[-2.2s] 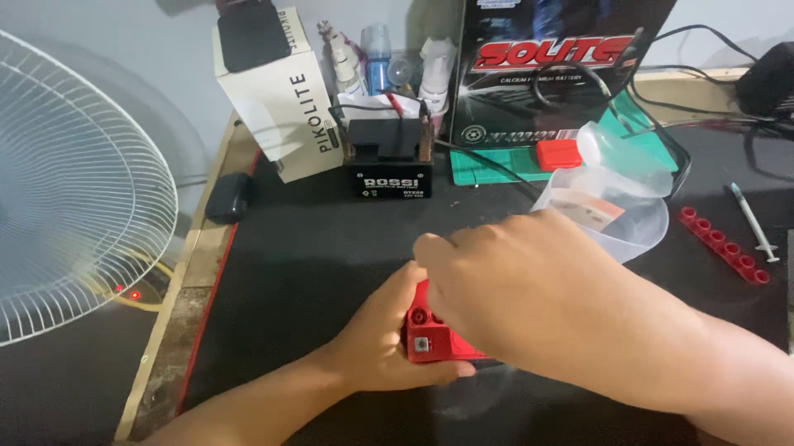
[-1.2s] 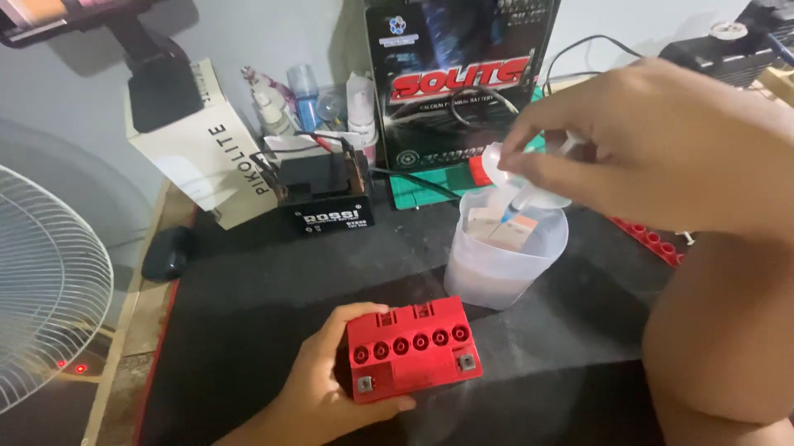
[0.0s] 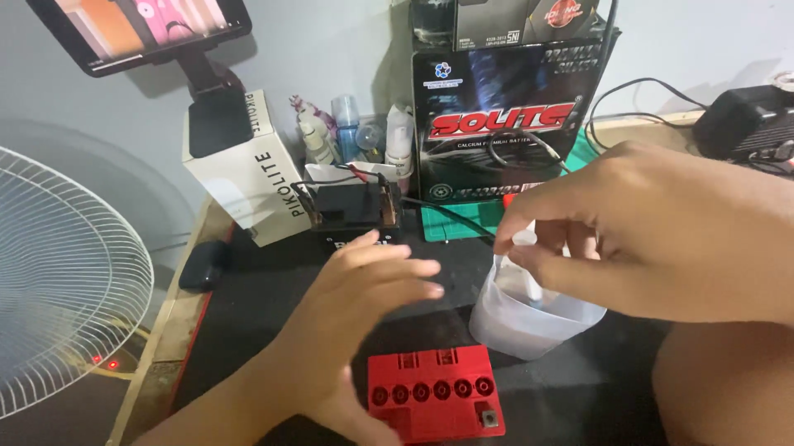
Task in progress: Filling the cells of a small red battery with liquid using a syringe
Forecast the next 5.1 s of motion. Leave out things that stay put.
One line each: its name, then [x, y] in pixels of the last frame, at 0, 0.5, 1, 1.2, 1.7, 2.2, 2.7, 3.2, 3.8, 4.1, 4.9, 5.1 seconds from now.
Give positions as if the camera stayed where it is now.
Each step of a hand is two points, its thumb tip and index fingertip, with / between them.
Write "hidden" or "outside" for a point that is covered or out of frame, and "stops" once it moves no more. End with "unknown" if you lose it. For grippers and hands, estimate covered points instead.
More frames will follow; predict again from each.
clear syringe with blue needle hub: [524, 240] [531, 242] [535, 247] [536, 253] [529, 273] [535, 266] [523, 259] [517, 246] [535, 230] [553, 222] [533, 224] [533, 225]
left hand: outside/[434, 294] outside/[538, 266] [511, 440]/[540, 250] [525, 409]/[535, 261] [529, 393]/[529, 270] [528, 375]/[527, 276] [522, 346]/[516, 268] [528, 321]/[516, 280] [550, 339]/[525, 267] [557, 337]/[534, 266] [549, 327]/[528, 271] [551, 337]/[524, 270]
right hand: [528, 259]/[509, 267] [531, 236]/[524, 229] [553, 233]/[541, 237] [544, 244]/[552, 252] [531, 272]/[537, 260] [547, 265]/[544, 260] [527, 253]/[535, 248] [529, 241]/[520, 239] [539, 225]/[516, 211] [566, 214]/[532, 202] [535, 231]/[516, 209] [529, 231]/[523, 211]

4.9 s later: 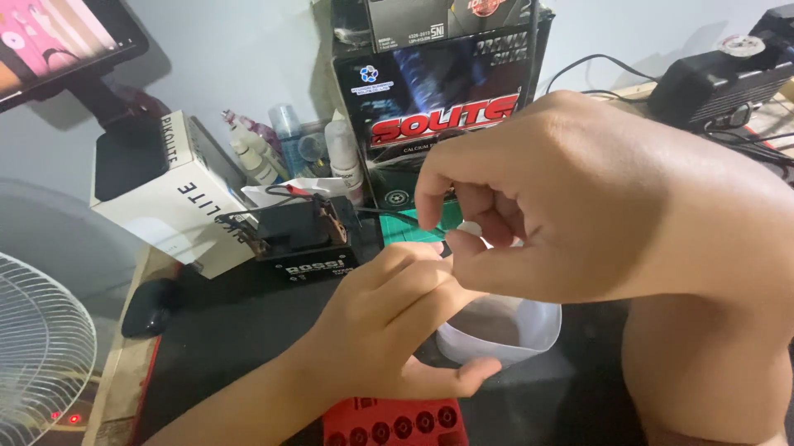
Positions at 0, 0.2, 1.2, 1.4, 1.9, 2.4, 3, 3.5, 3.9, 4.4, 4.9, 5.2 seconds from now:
clear syringe with blue needle hub: [469, 245] [468, 248] [520, 319] [542, 389] outside [622, 302] [378, 441] outside outside outside outside outside
left hand: [497, 358]/[469, 300] [501, 369]/[463, 300] [484, 344]/[481, 321] [510, 362]/[511, 339] outside/[368, 382] outside/[333, 393] outside/[357, 403] outside/[363, 411] outside/[360, 419] outside/[361, 411] outside/[372, 409] outside/[363, 407]
right hand: [470, 256]/[449, 231] [462, 258]/[454, 234] [557, 330]/[475, 318] outside/[510, 379] unknown

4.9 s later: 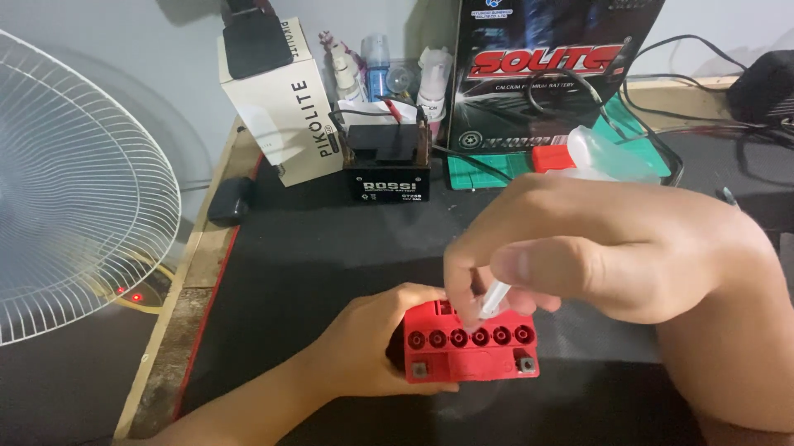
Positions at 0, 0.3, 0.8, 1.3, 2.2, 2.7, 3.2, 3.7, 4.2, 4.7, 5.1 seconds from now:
clear syringe with blue needle hub: [491, 301] [504, 298] [495, 303] [487, 294] [472, 295] [462, 299] [467, 293] [461, 284] [462, 282] [458, 287] [447, 286]
left hand: [449, 393]/[449, 295] [446, 393]/[442, 291] [446, 394]/[444, 292] [447, 392]/[443, 290] [446, 389]/[442, 290] [443, 380]/[437, 282] [447, 378]/[439, 279] [439, 325]/[454, 294] [445, 312]/[448, 309] [447, 311]/[457, 308] [443, 306]/[460, 307]
right hand: [503, 264]/[491, 330] [517, 260]/[508, 333] [515, 257]/[484, 327] [510, 246]/[470, 311] [482, 250]/[465, 316] [458, 269]/[469, 325] [454, 256]/[463, 329] [438, 242]/[461, 327] [416, 224]/[449, 332] [412, 235]/[450, 336] [401, 245]/[457, 326]

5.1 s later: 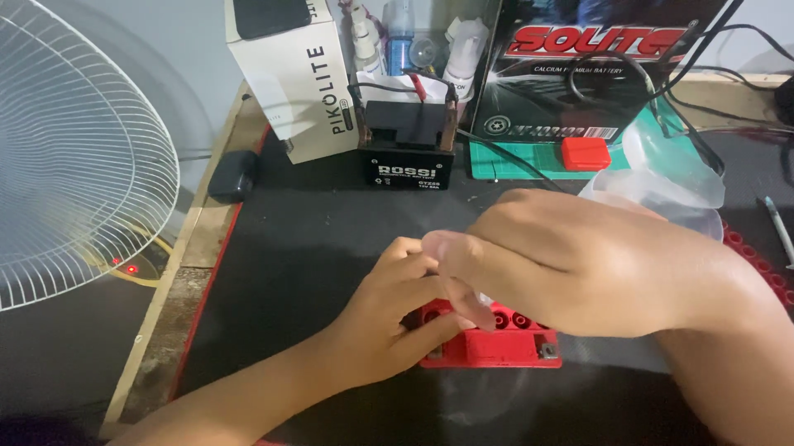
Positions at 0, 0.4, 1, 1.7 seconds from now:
left hand: [466, 312]/[485, 314] [467, 318]/[482, 314] [468, 410]/[483, 326] [478, 385]/[492, 301]
right hand: [432, 247]/[491, 344] [442, 258]/[493, 331] [442, 292]/[460, 296] [421, 281]/[533, 272]

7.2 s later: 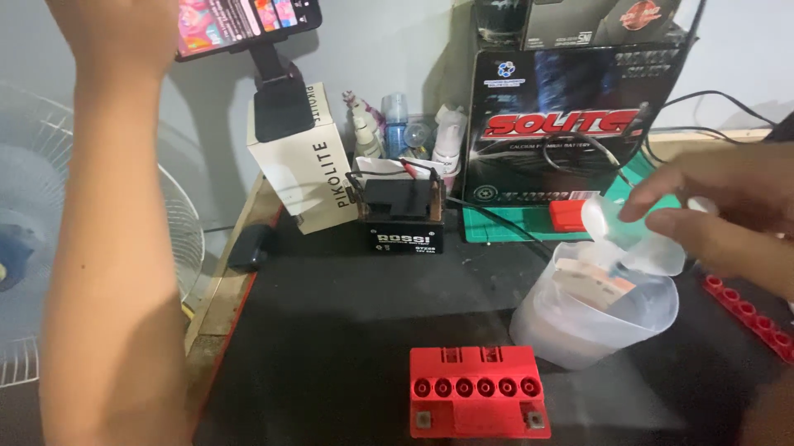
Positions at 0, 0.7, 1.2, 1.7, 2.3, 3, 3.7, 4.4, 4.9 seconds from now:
clear syringe with blue needle hub: [658, 238] [631, 260] [622, 257] [609, 282] [618, 283] [639, 253] [634, 260] [654, 233] [644, 233]
left hand: [322, 16]/[317, 6] [655, 401]/[665, 263] [636, 403]/[646, 270] [637, 384]/[627, 304] [626, 355]/[621, 309] [628, 373]/[634, 287] [623, 376]/[636, 288] [650, 367]/[638, 274] [639, 368]/[620, 277]
right hand: [651, 216]/[629, 229] [614, 224]/[603, 230] [651, 241]/[616, 224] [621, 275]/[606, 235] [633, 253]/[623, 200] [632, 232]/[624, 158] [649, 232]/[634, 174] [647, 221]/[641, 138] [655, 215]/[649, 134]

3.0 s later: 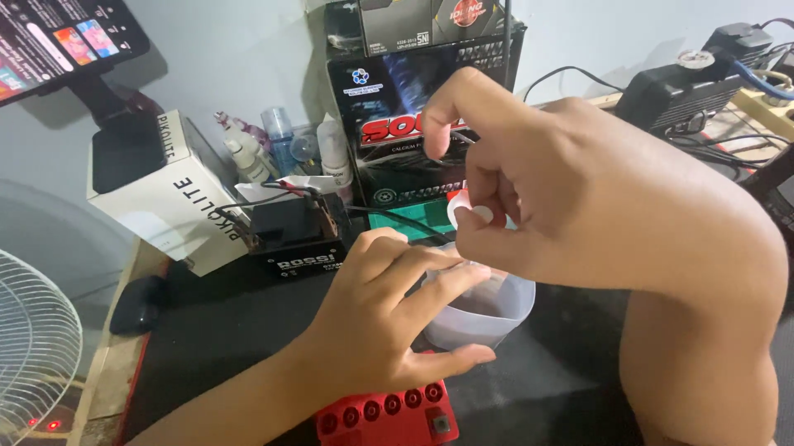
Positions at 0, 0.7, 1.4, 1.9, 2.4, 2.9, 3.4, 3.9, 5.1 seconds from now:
clear syringe with blue needle hub: [479, 242] [478, 248] [486, 221] [480, 222] [479, 218] [475, 223] [474, 224] [495, 271] [569, 346]
left hand: [495, 354]/[485, 272] [491, 359]/[487, 273] [500, 350]/[487, 259] [497, 351]/[477, 263] [501, 348]/[478, 257] [498, 353]/[481, 262] [498, 356]/[480, 260] [500, 427]/[501, 295] [362, 422]/[366, 358]
right hand: [465, 224]/[442, 155] [483, 220]/[459, 167] [478, 211]/[451, 134] [481, 204]/[456, 129] [483, 212]/[462, 147] [470, 215]/[458, 157] [472, 221]/[442, 153] [524, 269]/[508, 305] [692, 370]/[579, 407]

